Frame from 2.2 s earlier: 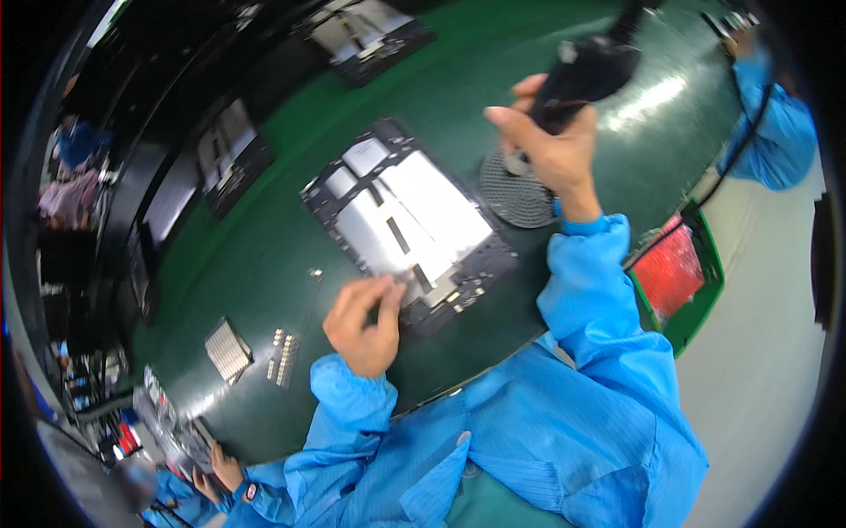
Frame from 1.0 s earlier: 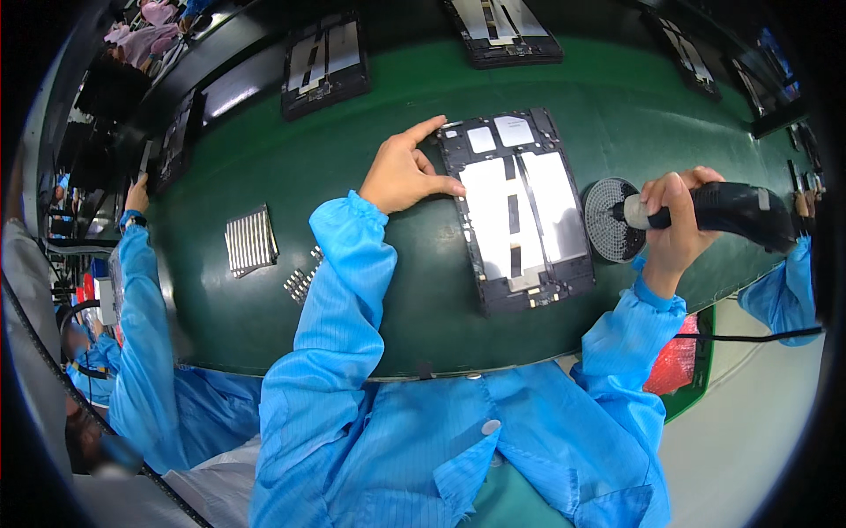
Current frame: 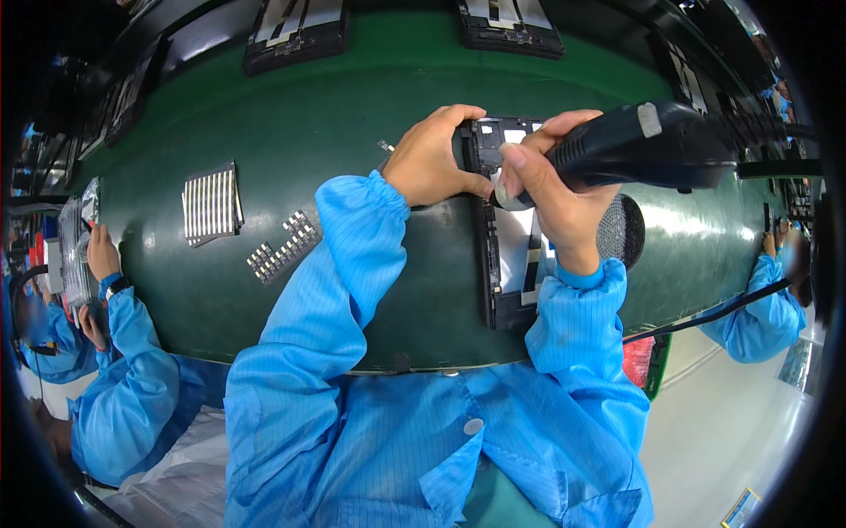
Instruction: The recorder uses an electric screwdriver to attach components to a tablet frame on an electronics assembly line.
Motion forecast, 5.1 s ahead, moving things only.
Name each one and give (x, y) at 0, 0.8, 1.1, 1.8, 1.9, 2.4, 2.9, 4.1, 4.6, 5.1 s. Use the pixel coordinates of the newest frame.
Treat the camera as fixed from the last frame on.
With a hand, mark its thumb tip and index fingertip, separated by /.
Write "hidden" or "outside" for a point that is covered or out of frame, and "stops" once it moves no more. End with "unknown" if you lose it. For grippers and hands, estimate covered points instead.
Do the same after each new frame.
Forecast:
black electric screwdriver: (621, 149) (714, 249) (723, 243) (706, 223) (707, 225) (703, 228) (721, 253) (606, 133) (700, 202) (709, 218)
black tablet frame with silver panels: (526, 224) (524, 220) (524, 220) (524, 220) (524, 220) (524, 220) (524, 220) (524, 220) (524, 220) (530, 164)
left hand: (486, 190)/(477, 119) (374, 149)/(366, 127) (380, 167)/(370, 148) (391, 173)/(392, 158) (390, 171)/(391, 156) (397, 170)/(398, 154) (416, 173)/(412, 163) (380, 143)/(381, 133) (378, 150)/(389, 135) (491, 270)/(507, 245)
right hand: (506, 154)/(538, 121) (660, 219)/(697, 192) (684, 207)/(703, 207) (655, 196)/(669, 195) (654, 196)/(667, 195) (651, 197)/(665, 195) (663, 219)/(702, 198) (453, 146)/(493, 112) (675, 185)/(667, 138) (740, 267)/(700, 171)

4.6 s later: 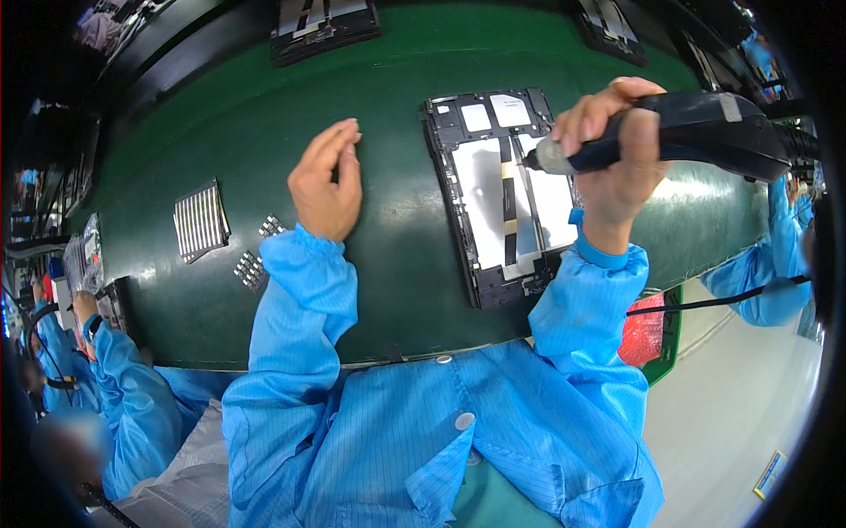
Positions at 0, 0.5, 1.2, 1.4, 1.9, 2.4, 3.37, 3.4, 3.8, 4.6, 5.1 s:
black electric screwdriver: (668, 135) (690, 160) (643, 137) (641, 138) (626, 131) (611, 90) (587, 114) (585, 113) (595, 120) (686, 140) (687, 151)
black tablet frame with silver panels: (502, 195) (500, 137) outside stops
black tablet frame with silver panels: (324, 26) (324, 26) (324, 26) (324, 26) (324, 26) (324, 26) (224, 39) (222, 38) (213, 23) (465, 201) (493, 201)
thin, nearly empty clear backing strip: hidden hidden (338, 138) (348, 152) (372, 188) hidden hidden hidden hidden hidden hidden
left hand: (353, 147)/(361, 131) (481, 249)/(491, 222) (331, 149)/(325, 123) (311, 174)/(318, 155) (344, 188)/(358, 180) (667, 370)/(692, 366) (196, 113)/(205, 70) (193, 112)/(202, 70) (167, 81)/(169, 56) (398, 310)/(420, 279) (462, 272)/(482, 256)
right hand: (636, 120)/(621, 80) (733, 206)/(671, 114) (674, 159)/(583, 112) (671, 165)/(579, 117) (630, 145)/(594, 135) (618, 119)/(577, 123) (521, 116)/(547, 95) (519, 119)/(544, 96) (593, 130)/(560, 97) (700, 158)/(650, 111) (708, 165)/(660, 118)

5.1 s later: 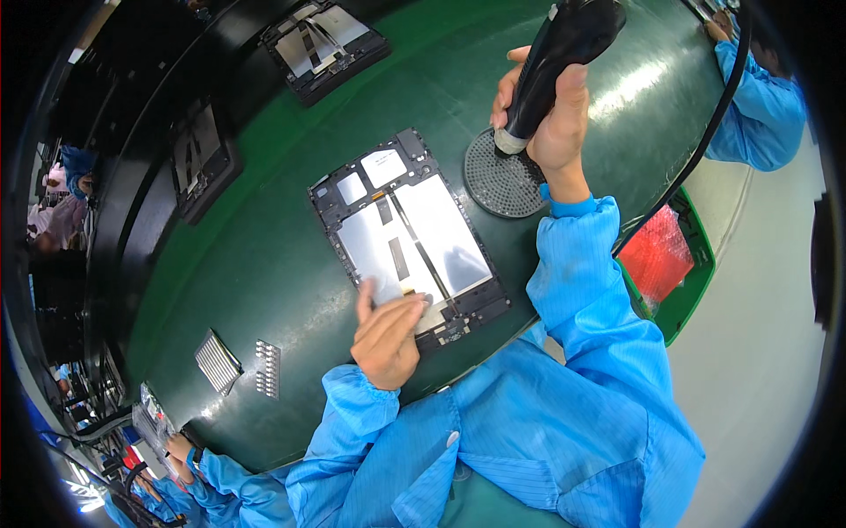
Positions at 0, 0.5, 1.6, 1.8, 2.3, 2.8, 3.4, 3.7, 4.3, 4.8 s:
black electric screwdriver: (555, 69) (543, 66) (541, 145) (407, 176) (302, 188) (308, 202) (317, 211) (498, 129) (579, 82) (566, 83)
clear strip with rows of small silver pads: (267, 368) (267, 368) (267, 368) (267, 368) (267, 368) (267, 368) (266, 348) (285, 326) (291, 328) (297, 317)
left hand: (417, 316)/(418, 300) (450, 325)/(449, 321) (355, 247)/(344, 244) (352, 244)/(343, 242) (355, 245)/(349, 243) (354, 245)/(347, 243) (277, 351)/(260, 346) (296, 321)/(277, 312) (296, 316)/(278, 295) (308, 325)/(286, 309)
right hand: (584, 67)/(510, 55) (566, 68)/(501, 59) (653, 177)/(457, 91) (506, 189)/(317, 150) (322, 210)/(269, 188) (283, 273)/(270, 237) (296, 296)/(271, 219) (387, 162)/(416, 84) (492, 101)/(515, 79) (483, 108)/(500, 83)

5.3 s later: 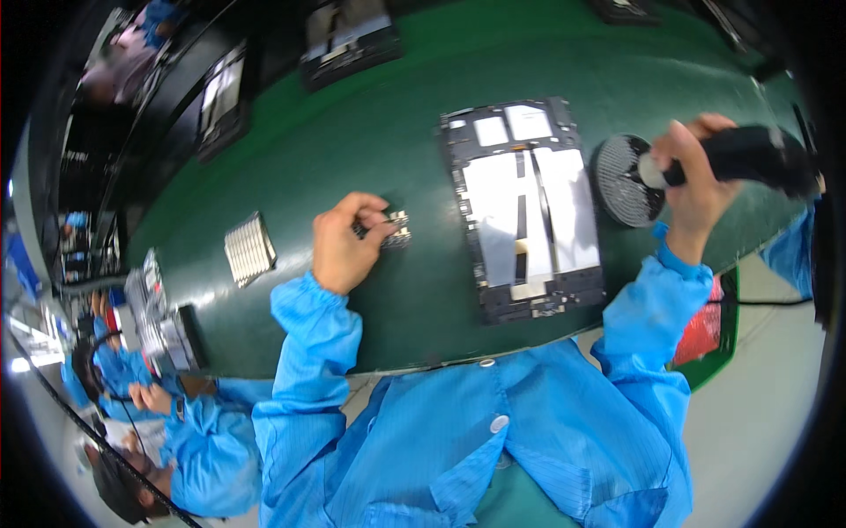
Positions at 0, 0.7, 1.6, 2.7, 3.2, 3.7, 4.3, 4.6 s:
black electric screwdriver: (727, 158) (515, 59) (527, 86) (669, 139) (623, 133) (576, 110) (584, 126) (713, 126)
black tablet frame with silver panels: (521, 209) (521, 209) (521, 209) (472, 100) (305, 60) stops
black tablet frame with silver panels: (350, 37) (350, 37) (350, 37) (350, 37) (281, 66) (252, 60) (289, 67) (503, 196)
clear strip with rows of small silver pads: (389, 230) (330, 233) stops
left hand: (389, 227)/(380, 208) (384, 226)/(382, 208) (388, 230)/(397, 220) (481, 190)/(478, 154) (278, 124)/(278, 91) (239, 92)/(232, 74) (226, 149)/(216, 107) (450, 298)/(478, 278)
right hand: (670, 127)/(696, 111) (411, 129)/(423, 84) (419, 146)/(438, 99) (582, 124)/(620, 100) (545, 147)/(571, 119) (533, 135)/(552, 114) (535, 175)/(571, 129) (634, 126)/(655, 97)

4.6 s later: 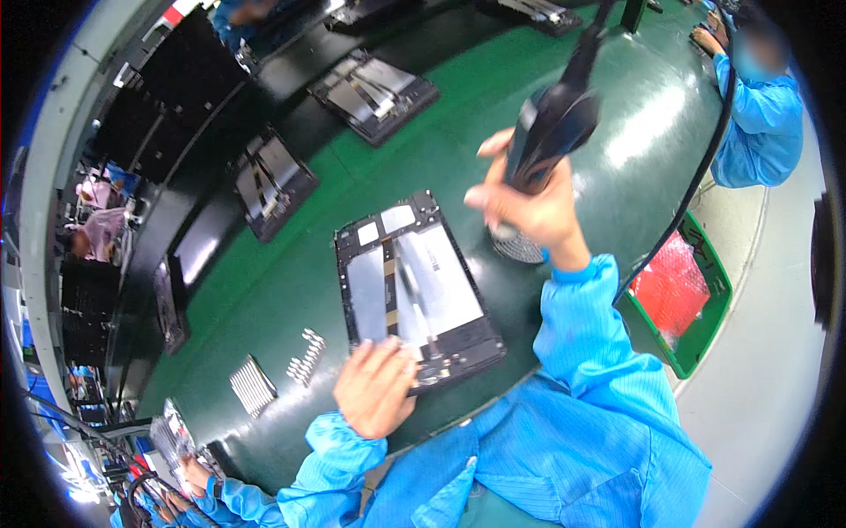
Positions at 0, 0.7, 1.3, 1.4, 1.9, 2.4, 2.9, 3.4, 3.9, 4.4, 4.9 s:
black electric screwdriver: (545, 143) (565, 133) (557, 130) (589, 140) (536, 169) (344, 204) (341, 218) (363, 233) (564, 146) (563, 128) (552, 135)
black tablet frame with silver panels: (414, 293) (433, 282) stops
clear strip with rows of small silver pads: (307, 358) (307, 358) (307, 358) (307, 358) (307, 358) (307, 358) (307, 358) (317, 338) (336, 340) (322, 347) (322, 347)
left hand: (400, 386)/(405, 366) (443, 349)/(444, 339) (369, 324)/(364, 317) (374, 319)/(371, 313) (379, 291)/(376, 290) (380, 288)/(377, 290) (379, 289)/(378, 290) (328, 335)/(308, 324) (338, 335)/(328, 328) (357, 357)/(352, 355) (360, 354)/(353, 351)
right hand: (467, 199)/(481, 157) (503, 157)/(519, 134) (501, 157)/(515, 135) (525, 153)/(541, 125) (474, 187)/(486, 140) (312, 278)/(309, 249) (312, 288)/(309, 263) (324, 296)/(318, 272) (489, 173)/(502, 135) (500, 152)/(516, 135) (488, 158)/(504, 140)

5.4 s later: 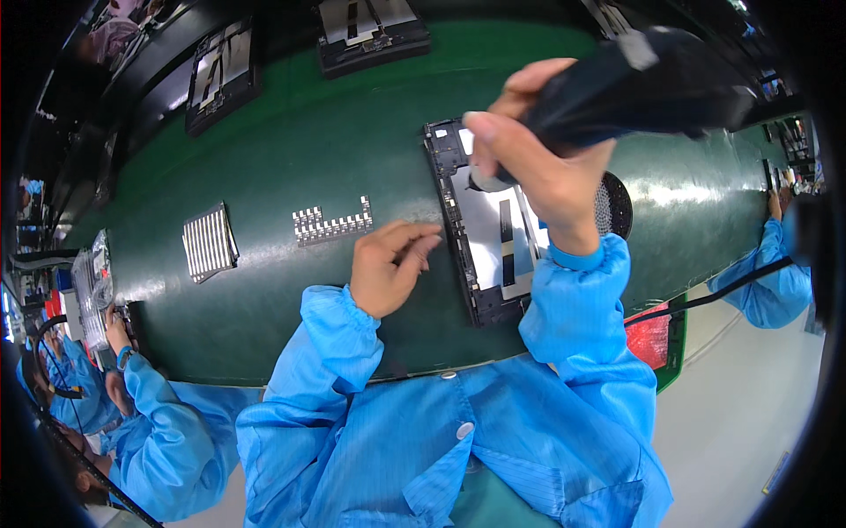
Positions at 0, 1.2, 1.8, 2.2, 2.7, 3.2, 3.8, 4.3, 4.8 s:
black electric screwdriver: (615, 103) (543, 116) (669, 165) (616, 174) (598, 169) (586, 169) (713, 198) (699, 191) (695, 191)
black tablet frame with silver panels: (500, 219) (500, 219) (503, 204) (463, 35) (441, 18) stops
black tablet frame with silver panels: (370, 33) (370, 33) (370, 33) (370, 33) (301, 24) (291, 14) (516, 194) (562, 207) (592, 203)
left hand: (432, 243)/(434, 236) (398, 232)/(418, 217) (494, 315)/(502, 286) (456, 103)/(448, 80) (299, 91)/(301, 64) (261, 49)/(262, 24) (422, 285)/(448, 244) (527, 316)/(542, 266) (498, 244)/(507, 233)
right hand: (479, 125)/(511, 85) (414, 158)/(439, 123) (719, 208)/(641, 103) (665, 202)/(587, 142) (622, 197)/(557, 150) (527, 197)/(541, 159) (655, 169)/(671, 168) (648, 167)/(662, 165) (644, 167)/(661, 164)

